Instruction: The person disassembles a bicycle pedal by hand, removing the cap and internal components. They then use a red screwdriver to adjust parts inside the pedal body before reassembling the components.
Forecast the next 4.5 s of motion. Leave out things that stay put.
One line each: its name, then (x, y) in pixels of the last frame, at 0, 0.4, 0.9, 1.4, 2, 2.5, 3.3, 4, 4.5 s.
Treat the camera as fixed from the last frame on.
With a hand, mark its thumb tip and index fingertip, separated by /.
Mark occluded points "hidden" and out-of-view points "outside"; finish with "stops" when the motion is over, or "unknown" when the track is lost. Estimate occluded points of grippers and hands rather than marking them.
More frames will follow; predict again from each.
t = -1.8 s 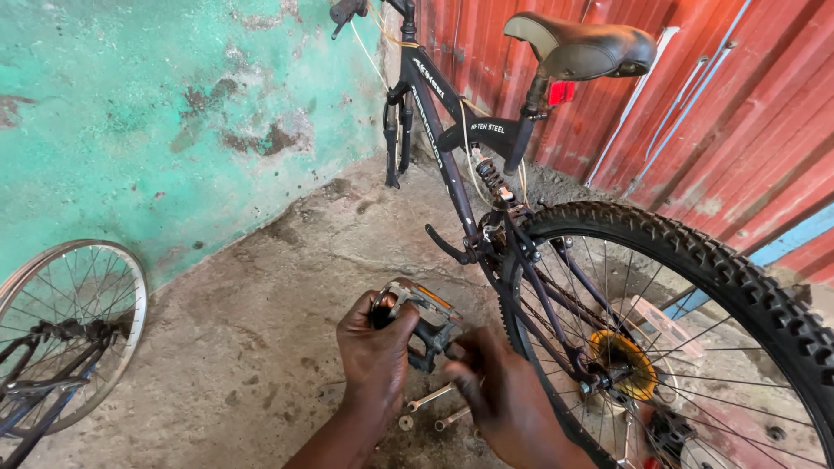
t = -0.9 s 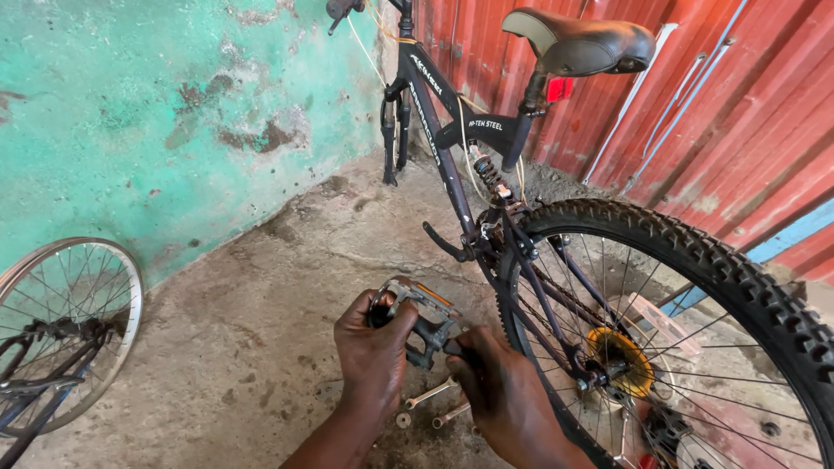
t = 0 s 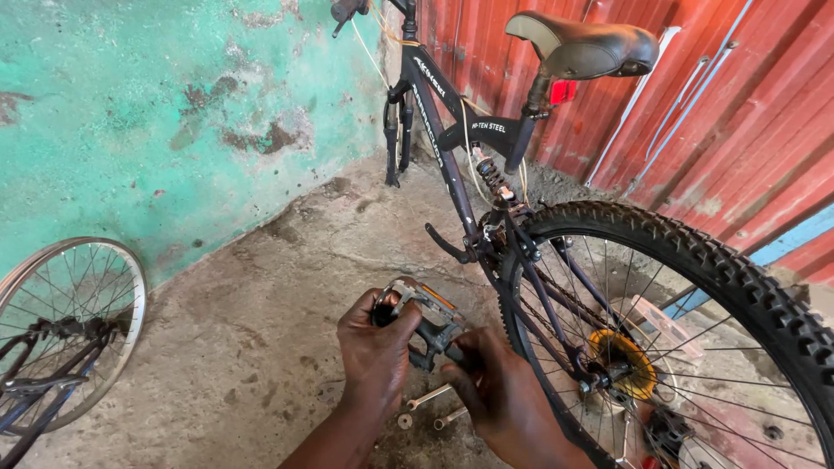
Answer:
black bicycle pedal with orange reflector: (424, 320) (424, 322) (420, 315) (421, 312) (451, 338) (470, 330) (575, 406) (542, 365) (476, 367)
left hand: (417, 306)/(402, 315) (417, 307)/(400, 319) (413, 299)/(393, 311) (415, 303)/(395, 309) (457, 334)/(440, 325) (483, 327)/(460, 306) (585, 421)/(581, 387) (561, 390)/(551, 338) (504, 385)/(487, 341)
right hand: (444, 370)/(456, 356) (459, 348)/(444, 381) (455, 354)/(458, 360) (459, 350)/(443, 366) (449, 374)/(456, 350) (501, 385)/(512, 332) outside outside unknown

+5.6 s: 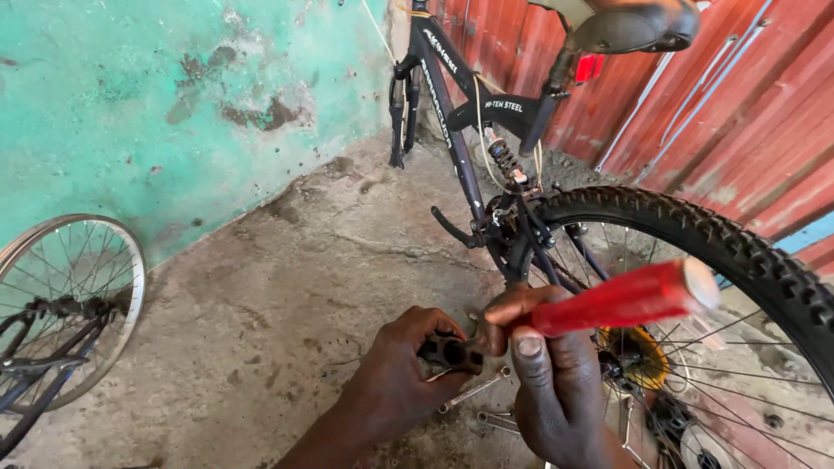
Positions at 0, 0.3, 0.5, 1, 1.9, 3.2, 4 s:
black bicycle pedal with orange reflector: (451, 353) (458, 358) (459, 357) (458, 357) (471, 372) (443, 321) (445, 318)
red-handled screwdriver: (580, 313) (583, 337) (578, 345) (571, 335) (536, 270) (428, 184) (440, 188)
left hand: (471, 373)/(465, 347) (478, 379)/(475, 358) (482, 379)/(479, 356) (478, 375)/(480, 359) (482, 345)/(493, 350) (436, 272)/(454, 273) (442, 275)/(458, 277)
right hand: (525, 335)/(491, 320) (519, 346)/(492, 341) (518, 350)/(491, 347) (514, 344)/(488, 338) (506, 317)/(483, 297) (444, 339)/(434, 364) (441, 346)/(433, 365)

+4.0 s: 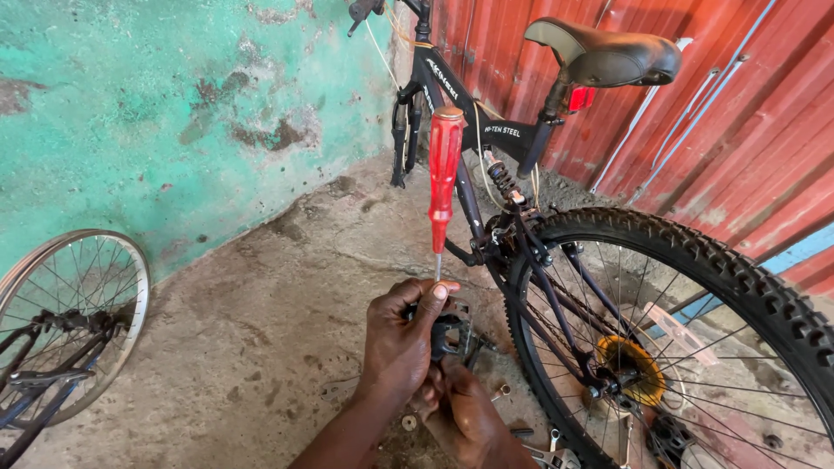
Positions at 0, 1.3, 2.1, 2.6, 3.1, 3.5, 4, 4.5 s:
red-handled screwdriver: (442, 205) (444, 210) (444, 207) (448, 209) (448, 207) (457, 208) (460, 208) (463, 209)

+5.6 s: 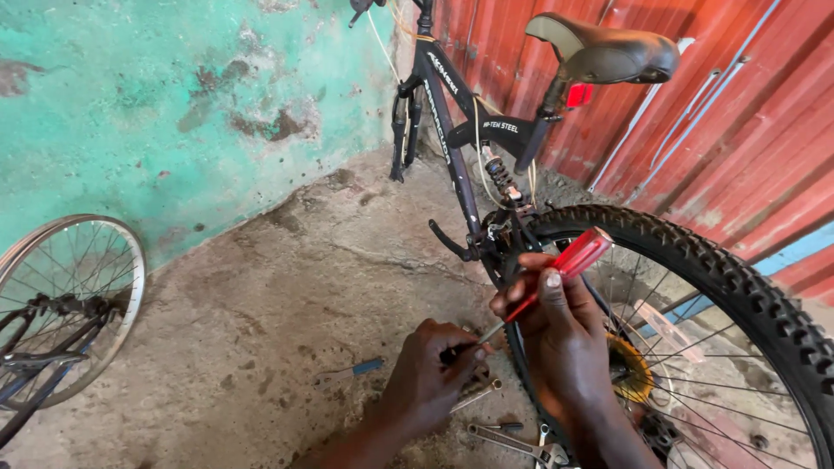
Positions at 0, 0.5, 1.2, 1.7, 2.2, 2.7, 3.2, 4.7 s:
black bicycle pedal with orange reflector: (461, 361) (448, 345) (435, 333) (437, 340) (444, 322) (439, 300) (429, 294) (444, 323)
red-handled screwdriver: (541, 289) (635, 271) (500, 321) (474, 327) (491, 307) (546, 309) (483, 354) (580, 304)
left hand: (480, 347)/(489, 347) (475, 330)/(471, 336) (433, 290)/(446, 299) (427, 290)/(447, 306) (453, 314)/(447, 284) (448, 312)/(436, 300) (427, 290)/(418, 275) (453, 337)/(459, 298)
right hand: (548, 276)/(520, 263) (650, 258)/(622, 243) (469, 331)/(459, 316) (448, 347)/(452, 338) (467, 326)/(470, 322) (511, 298)/(498, 292) (468, 323)/(457, 333) (585, 270)/(558, 284)

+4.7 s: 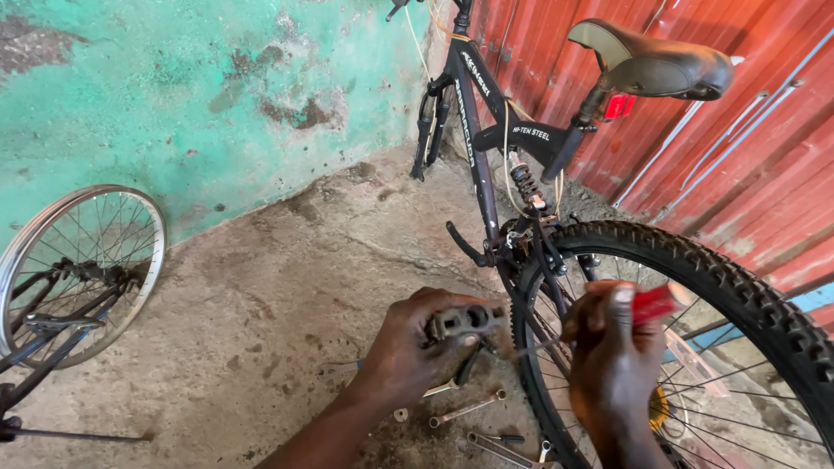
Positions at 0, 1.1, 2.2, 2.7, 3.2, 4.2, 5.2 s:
black bicycle pedal with orange reflector: (464, 326) (462, 342) (462, 344) (471, 349) (475, 354) (488, 371) (469, 342)
red-handled screwdriver: (610, 320) (662, 379) (660, 366) (610, 384) (590, 382) (588, 357) (506, 257)
left hand: (473, 342)/(482, 302) (485, 367)/(475, 325) (482, 359)/(478, 340) (492, 361)/(482, 343) (496, 366)/(486, 346) (504, 370)/(502, 366) (463, 316)/(473, 312)
right hand: (618, 286)/(587, 297) (709, 378)/(627, 389) (736, 363)/(641, 369) (641, 394)/(572, 394) (590, 379)/(538, 385) (579, 335)/(536, 354) (501, 334)/(478, 332)

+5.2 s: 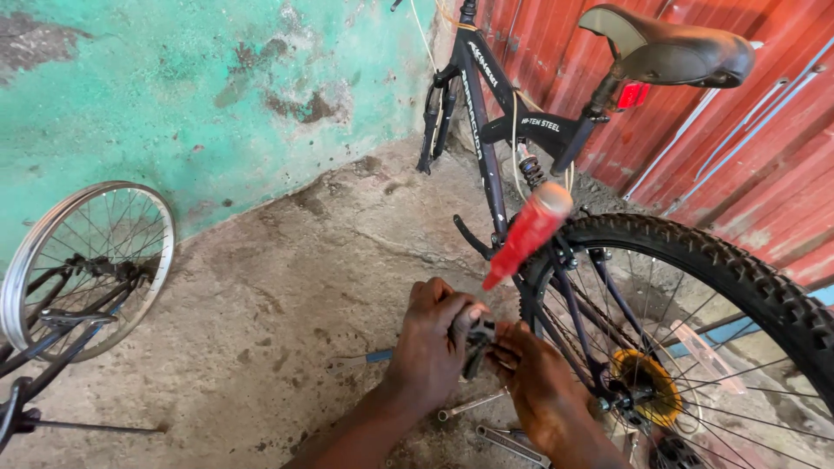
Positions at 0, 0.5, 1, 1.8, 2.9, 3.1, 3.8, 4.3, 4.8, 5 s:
black bicycle pedal with orange reflector: (476, 339) (460, 310) (472, 323) (479, 330) (489, 336) (494, 339) (488, 338) stops
red-handled screwdriver: (513, 253) (406, 189) (426, 196) (448, 206) (490, 231) (513, 245) (507, 237) (481, 223) (477, 219) (477, 217)
left hand: (470, 313)/(480, 309) (439, 264)/(461, 276) (455, 273)/(475, 288) (466, 282)/(485, 298) (485, 298)/(503, 306) (493, 306)/(513, 302) (492, 303)/(514, 307) (485, 294)/(503, 300) stops
right hand: (508, 331)/(484, 329) (483, 336)/(465, 344) (479, 348)/(455, 360) (488, 353)/(465, 371) (467, 352)/(450, 348) (467, 353)/(445, 342) (470, 355)/(465, 363) (475, 356)/(468, 368) (478, 349)/(466, 362) (481, 350)/(469, 367)

